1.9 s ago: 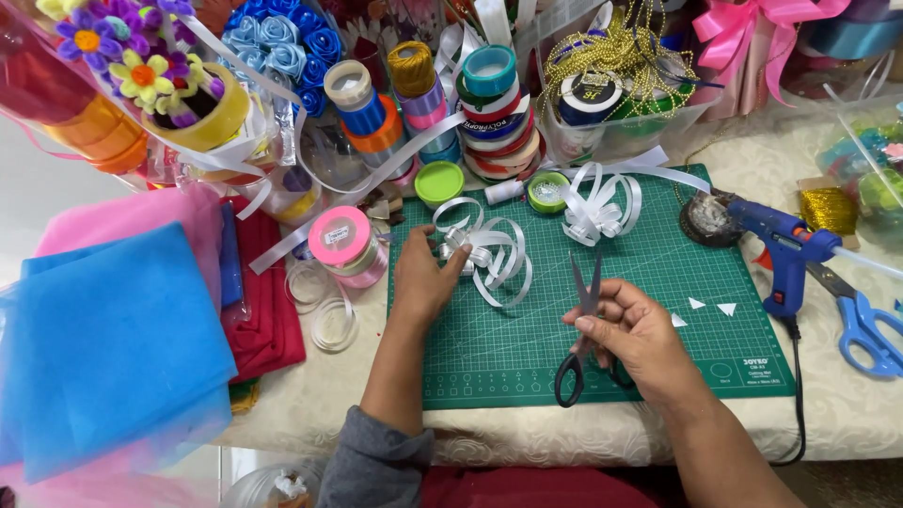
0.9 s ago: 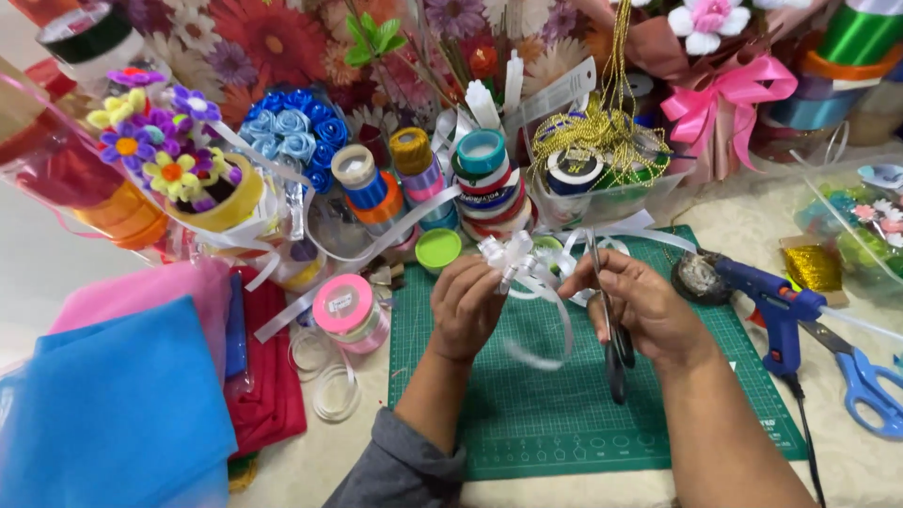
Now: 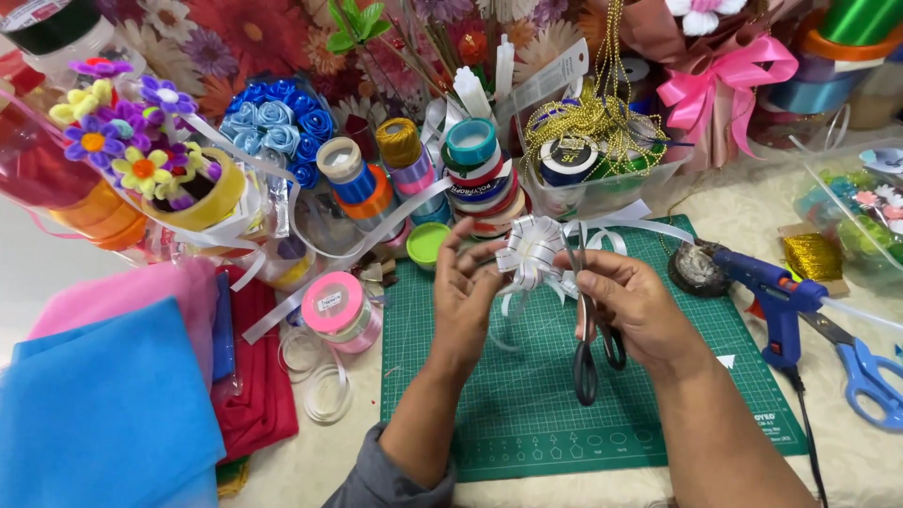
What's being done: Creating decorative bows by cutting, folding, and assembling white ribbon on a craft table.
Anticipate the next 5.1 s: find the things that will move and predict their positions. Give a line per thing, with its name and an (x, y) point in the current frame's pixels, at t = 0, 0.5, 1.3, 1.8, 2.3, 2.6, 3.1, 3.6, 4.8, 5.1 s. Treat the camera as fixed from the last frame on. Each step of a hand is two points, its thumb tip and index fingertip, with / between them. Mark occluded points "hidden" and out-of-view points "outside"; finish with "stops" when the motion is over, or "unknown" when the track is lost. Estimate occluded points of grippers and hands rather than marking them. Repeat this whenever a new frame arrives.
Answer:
white ribbon bow: (533, 251) (510, 257) (466, 247) (481, 247) (477, 250) (479, 253) (479, 249) (472, 251) (464, 253) (472, 258)
black-handled scissors: (588, 317) (563, 321) (541, 327) (549, 319) (548, 318) (549, 321) (547, 325) (549, 329) (566, 353) (567, 349)
left hand: (499, 272)/(468, 220) (521, 270)/(511, 247) (453, 252)/(464, 239) (467, 260)/(472, 239) (471, 263)/(469, 236) (473, 265)/(470, 235) (475, 265)/(471, 228) (464, 262)/(462, 226) (453, 261)/(452, 224) (463, 260)/(467, 229)
right hand: (580, 282)/(561, 262) (549, 287)/(537, 263) (529, 296)/(517, 275) (536, 294)/(521, 272) (538, 297)/(519, 290) (541, 298)/(533, 276) (534, 301)/(526, 279) (531, 309)/(520, 288) (538, 332)/(520, 317) (538, 324)/(523, 310)

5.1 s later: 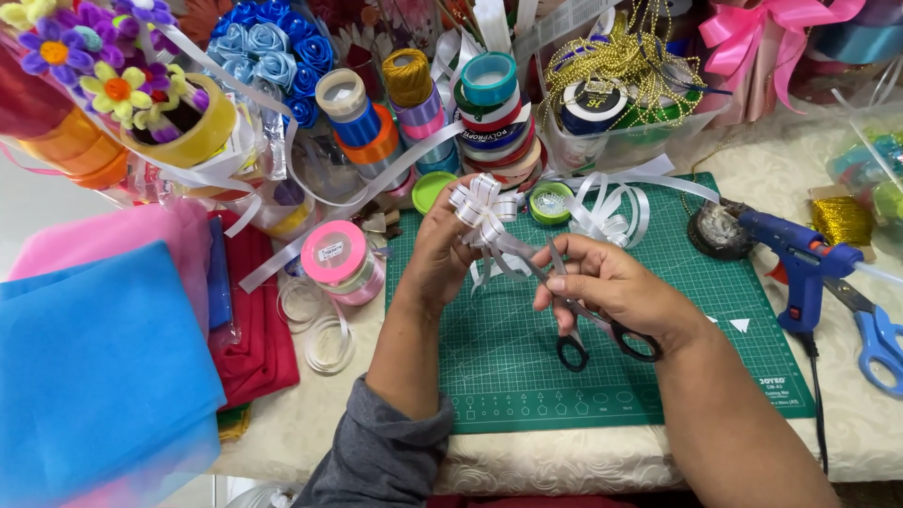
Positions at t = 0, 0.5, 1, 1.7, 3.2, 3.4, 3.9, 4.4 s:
white ribbon bow: (483, 210) (480, 206) (481, 205) (503, 206) (518, 217) stops
black-handled scissors: (581, 309) (580, 306) (577, 306) (572, 293) (587, 294) (586, 295) (581, 292) (575, 295)
left hand: (473, 211)/(478, 179) (469, 208)/(471, 177) (470, 212)/(471, 175) (499, 218)/(491, 183) (516, 219)/(519, 201) stops
right hand: (552, 282)/(536, 266) (553, 281)/(538, 263) (549, 279)/(534, 261) (559, 239)/(541, 223) (567, 235)/(549, 236) (570, 233)/(549, 243) (567, 232)/(553, 263) (559, 233)/(553, 266)

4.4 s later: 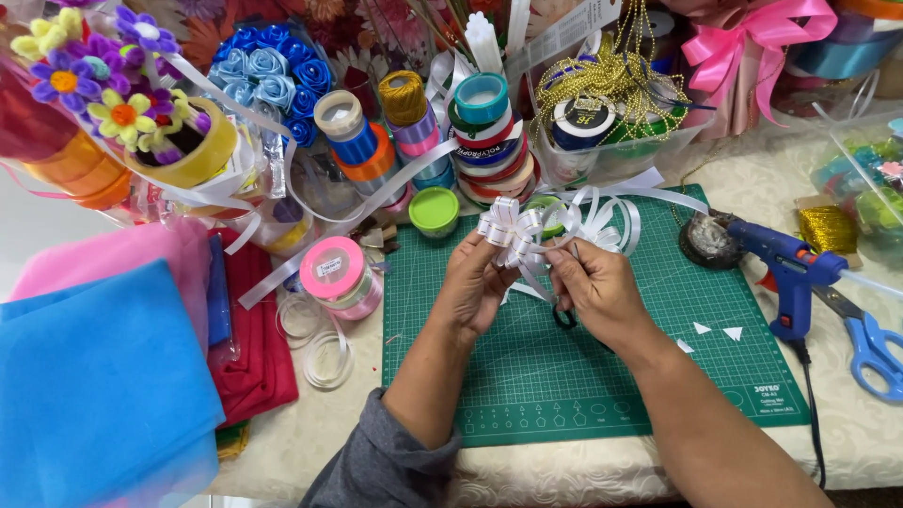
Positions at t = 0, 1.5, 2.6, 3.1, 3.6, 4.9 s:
white ribbon bow: (514, 231) (516, 234) (512, 236) (481, 225) (435, 214) (482, 224)
black-handled scissors: (570, 308) hidden (593, 273) (595, 295) (668, 272) (570, 316)
left hand: (508, 231)/(512, 218) (514, 234)/(515, 221) (512, 236)/(513, 225) (478, 229)/(477, 215) (435, 222)/(431, 214) (470, 227)/(474, 209)
right hand: (553, 247)/(547, 279) (555, 250)/(560, 288) (571, 238)/(565, 295) (602, 230)/(579, 283) (731, 187)/(687, 234) (547, 263)/(525, 252)

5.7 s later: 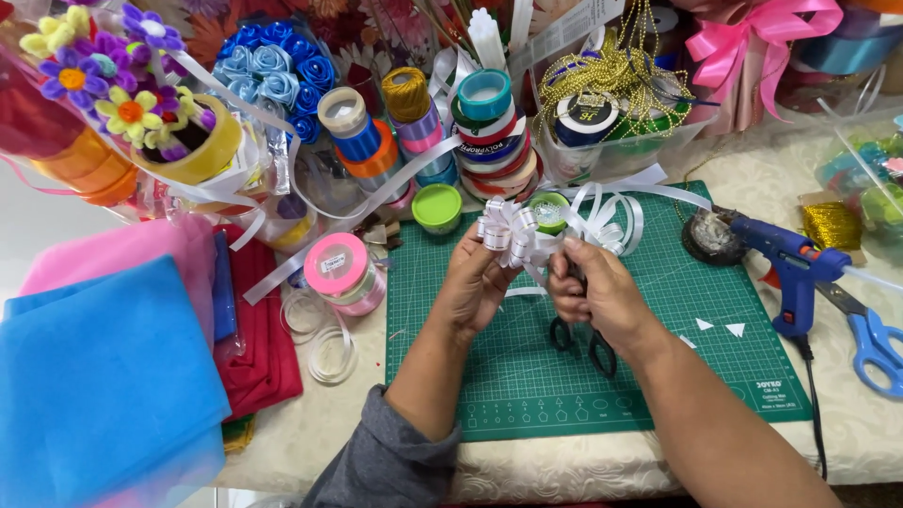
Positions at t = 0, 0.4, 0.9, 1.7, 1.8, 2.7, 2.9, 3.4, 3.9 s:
white ribbon bow: (511, 233) (514, 234) (498, 226) (412, 201) (420, 201) (492, 218) (497, 222) (499, 221) (531, 231)
black-handled scissors: (577, 313) (576, 314) (580, 311) (670, 266) (666, 264) (550, 320) (547, 312) (566, 309) (594, 294)
left hand: (506, 233)/(508, 215) (509, 237)/(511, 215) (495, 227)/(492, 210) (411, 212)/(405, 213) (413, 210)/(414, 205) (486, 228)/(485, 216) (498, 232)/(495, 221) (504, 230)/(493, 208) (534, 252)/(526, 213)
right hand: (569, 238)/(559, 273) (565, 240)/(559, 278) (577, 232)/(571, 276) (737, 178)/(704, 213) (721, 179)/(671, 212) (527, 270)/(532, 282) (531, 264)/(536, 278) (546, 252)/(531, 246) (584, 228)/(585, 238)

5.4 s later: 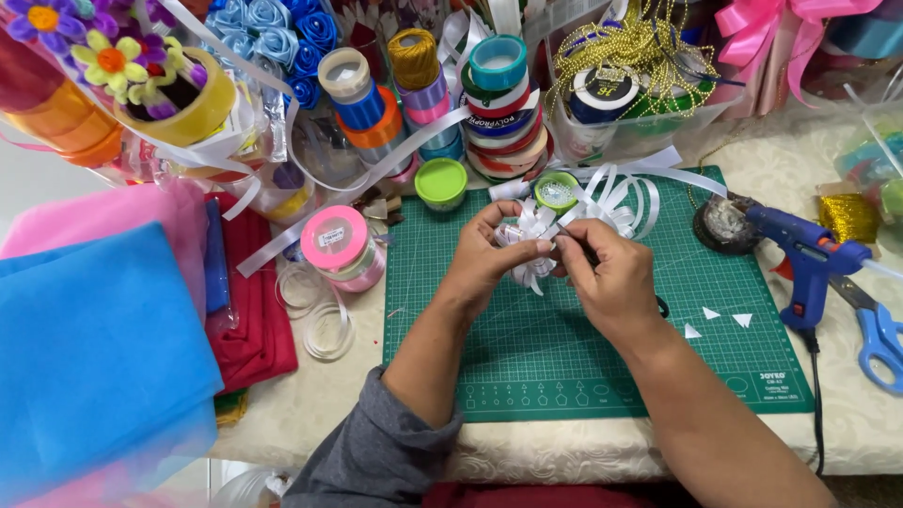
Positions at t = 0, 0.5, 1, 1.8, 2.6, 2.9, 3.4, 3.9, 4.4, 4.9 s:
white ribbon bow: (529, 240) (527, 241) (517, 238) (524, 240) (541, 244) (539, 247) (541, 249) (553, 258) stops
black-handled scissors: (621, 282) (603, 289) (586, 295) (595, 304) hidden hidden hidden (606, 302) stops
left hand: (552, 247)/(531, 214) (550, 247)/(535, 213) (538, 243)/(524, 210) (547, 251)/(532, 214) (558, 263)/(543, 219) (561, 273)/(547, 225) (556, 278)/(544, 220) (538, 280)/(539, 195) (541, 275)/(539, 190) (545, 263)/(537, 192)
right hand: (564, 233)/(557, 239) (560, 235)/(566, 237) (547, 236)/(564, 241) (563, 263)/(542, 264) (568, 257)/(565, 284) (565, 249)/(567, 289) (575, 240)/(580, 292) (584, 229)/(585, 281) (598, 228)/(585, 266) (590, 232)/(576, 272)

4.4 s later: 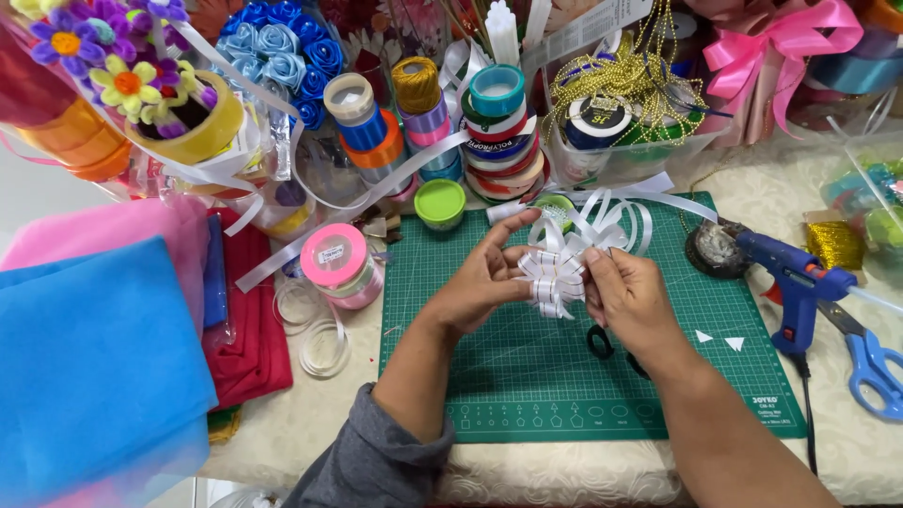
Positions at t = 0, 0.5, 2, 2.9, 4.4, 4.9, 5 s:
white ribbon bow: (553, 272) (547, 274) (441, 280) (479, 295) (509, 299) stops
black-handled scissors: (604, 322) (600, 323) (669, 290) (569, 336) (572, 332) stops
left hand: (537, 296)/(536, 213) (541, 284)/(534, 215) (438, 284)/(445, 218) (474, 312)/(488, 223) (509, 314)/(521, 233) stops
right hand: (593, 252)/(581, 288) (585, 255)/(572, 294) (722, 201)/(689, 232) (541, 304)/(530, 302) (551, 281)/(539, 311) stops

